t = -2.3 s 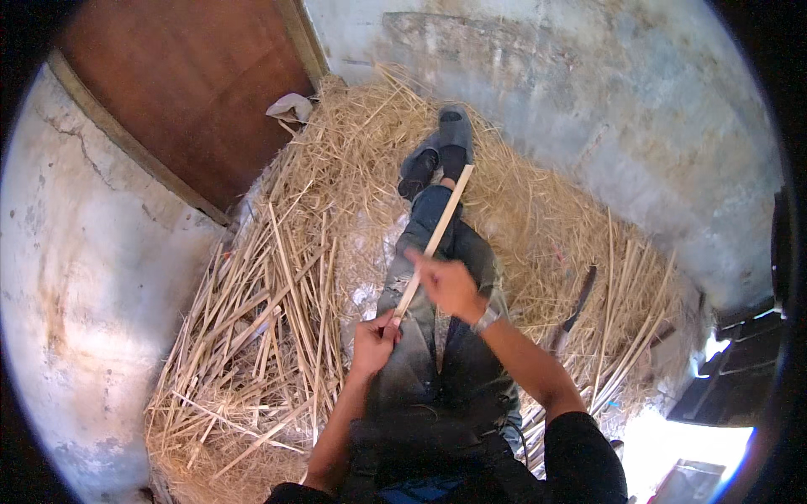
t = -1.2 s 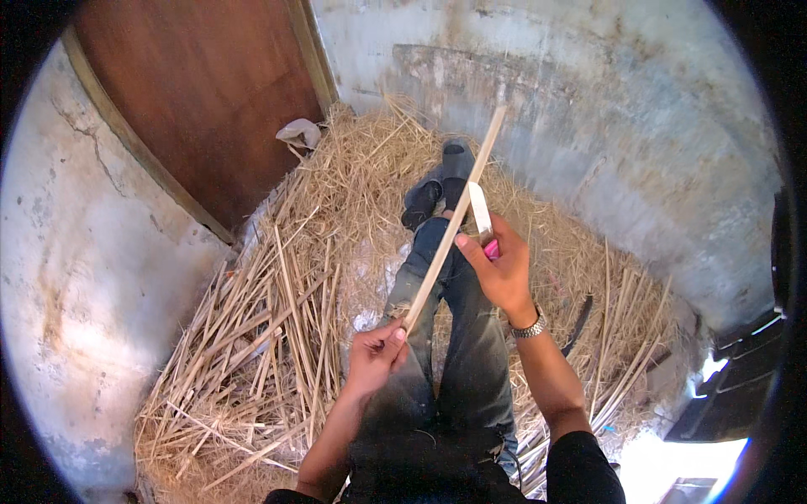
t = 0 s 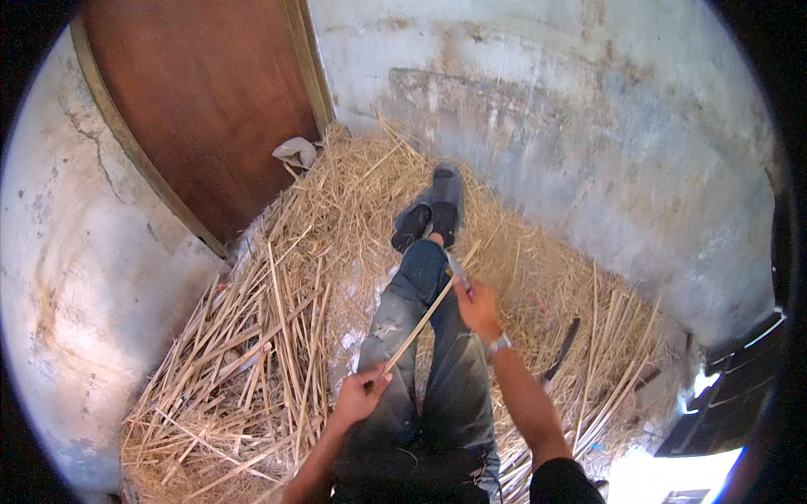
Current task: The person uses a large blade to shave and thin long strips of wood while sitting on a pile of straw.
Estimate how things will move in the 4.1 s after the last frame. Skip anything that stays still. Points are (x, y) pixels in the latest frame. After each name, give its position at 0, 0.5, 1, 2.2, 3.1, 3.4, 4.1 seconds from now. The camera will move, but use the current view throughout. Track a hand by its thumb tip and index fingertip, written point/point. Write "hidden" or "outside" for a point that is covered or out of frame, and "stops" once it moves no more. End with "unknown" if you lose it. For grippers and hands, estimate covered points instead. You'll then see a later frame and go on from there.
long pale wood strip: (425, 319) (474, 340) (455, 354) (427, 324) (414, 306) (407, 316) (404, 316)
knife with pink handle: (463, 280) (526, 282) (547, 266) (472, 274) (409, 329) (415, 311) (403, 327)
left hand: (387, 379)/(384, 367) (416, 415)/(410, 386) (343, 487)/(347, 479) (386, 387)/(384, 390) (386, 360)/(388, 367) (373, 378)/(374, 387) (391, 361)/(395, 363)
right hand: (454, 280)/(460, 287) (506, 286)/(503, 291) (536, 262)/(528, 265) (464, 262)/(453, 274) (408, 330)/(420, 332) (414, 315)/(423, 322) (400, 330)/(412, 340)

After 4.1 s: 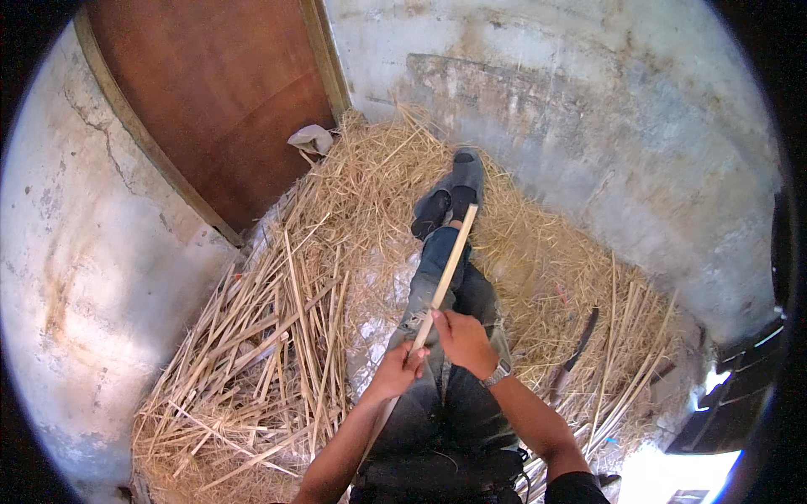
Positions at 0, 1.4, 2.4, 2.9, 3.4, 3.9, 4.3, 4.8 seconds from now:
long pale wood strip: (436, 304) (424, 317) (396, 305) (424, 332) (444, 343) (438, 299) (432, 289) (420, 291)
knife with pink handle: (436, 315) (417, 344) (411, 324) (422, 356) (446, 320) (473, 276) (486, 224) (447, 236)
left hand: (423, 350)/(425, 351) (415, 355)/(418, 360) (390, 350)/(399, 344) (414, 364)/(419, 371) (422, 387)/(425, 391) (417, 347)/(421, 322) (410, 350)/(411, 322) (400, 354)/(399, 325)
right hand: (434, 318)/(444, 329) (416, 347)/(434, 343) (409, 331)/(430, 320) (426, 362)/(439, 355) (537, 240)/(538, 245) (471, 286)/(480, 294) (475, 242)/(490, 250) (456, 254)/(478, 258)

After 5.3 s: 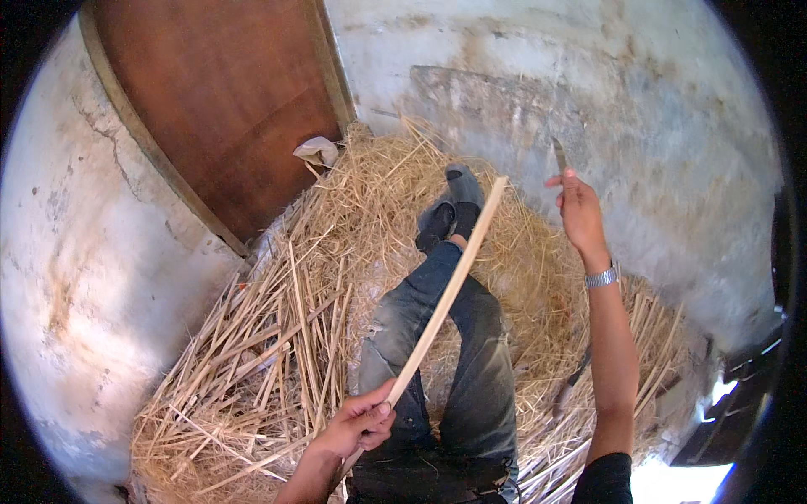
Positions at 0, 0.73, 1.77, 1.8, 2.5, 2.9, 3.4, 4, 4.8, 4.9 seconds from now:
long pale wood strip: (435, 324) (429, 317) (424, 310) (419, 307) (421, 316) (429, 307) (435, 318) (461, 314) (450, 342) (454, 345)
knife with pink handle: (564, 166) (442, 297) hidden hidden (437, 274) (470, 265) (505, 254) (540, 244) (439, 392) (443, 391)
left hand: (387, 409)/(397, 380) (403, 382)/(408, 353) (395, 374)/(415, 349) (393, 373)/(412, 348) (394, 368)/(423, 340) (405, 364)/(421, 337) (411, 372)/(418, 344) (406, 395)/(417, 373) (425, 387)/(424, 376) (430, 388)/(428, 379)
right hand: (565, 171)/(554, 185) (455, 308)/(435, 291) (459, 294)/(435, 270) (456, 309)/(428, 287) (453, 298)/(427, 271) (470, 278)/(456, 242) (494, 239)/(477, 218) (523, 199)/(518, 192) (437, 364)/(435, 374) (444, 362)/(440, 372)

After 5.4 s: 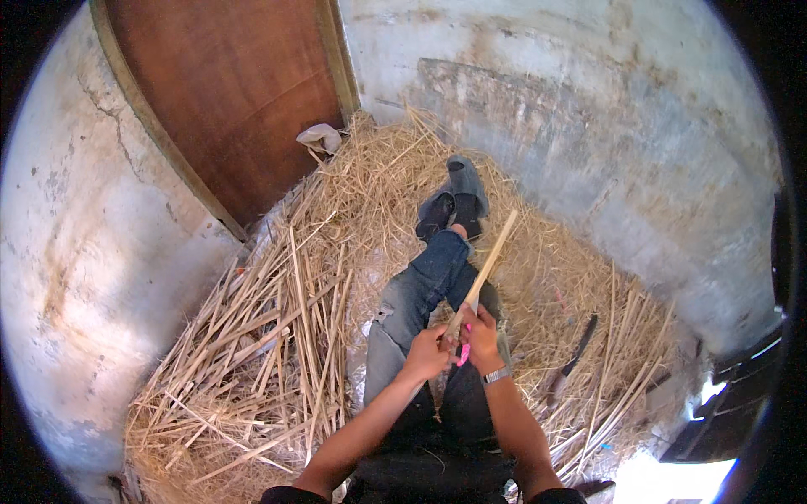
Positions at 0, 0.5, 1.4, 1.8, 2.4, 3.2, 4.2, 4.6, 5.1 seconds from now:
long pale wood strip: (464, 309) (441, 304) (468, 293) (510, 303) (474, 296) (437, 345) (439, 338) (439, 352) (447, 314)
knife with pink handle: (469, 324) (458, 290) (484, 297) (518, 306) (561, 290) (457, 348) (589, 298) (510, 298) (469, 317)
left hand: (452, 344)/(459, 334) (442, 330)/(443, 309) (442, 339)/(443, 333) (466, 342)/(472, 329) (432, 336)/(436, 326) (422, 360)/(424, 360) (420, 359)/(422, 357) (414, 382)/(411, 374) (486, 378)/(485, 355)
right hand: (467, 305)/(466, 310) (454, 280)/(452, 291) (472, 293)/(469, 299) (506, 307)/(500, 322) (543, 289)/(538, 295) (440, 352)/(440, 354) (584, 291)/(584, 282) (492, 294)/(502, 284) (449, 328)/(445, 326)

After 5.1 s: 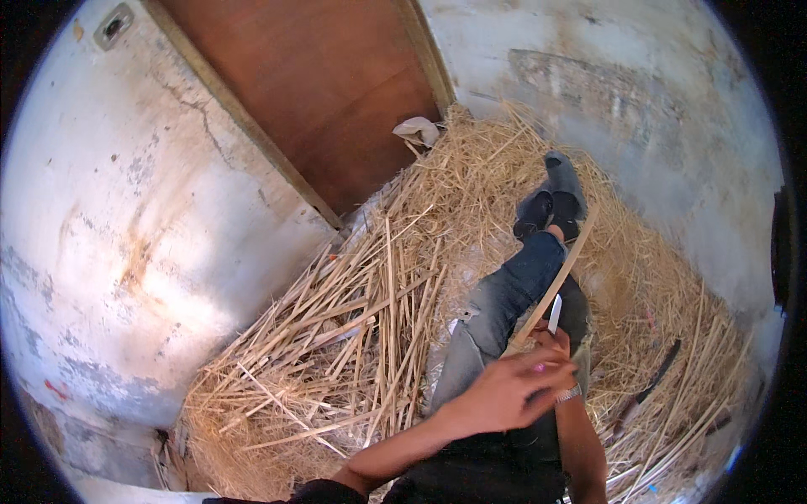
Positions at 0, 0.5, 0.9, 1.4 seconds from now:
long pale wood strip: (531, 323) (507, 344) (524, 350) (553, 276)
knife with pink handle: (552, 328) (551, 337) (549, 333) (578, 250)
left hand: (557, 398)/(561, 373) (589, 502)/(630, 472) (504, 379)/(507, 353) (506, 335)/(518, 352)
right hand: (531, 337)/(528, 334) (553, 328)/(542, 325) (539, 324)/(534, 325) (559, 248)/(558, 252)

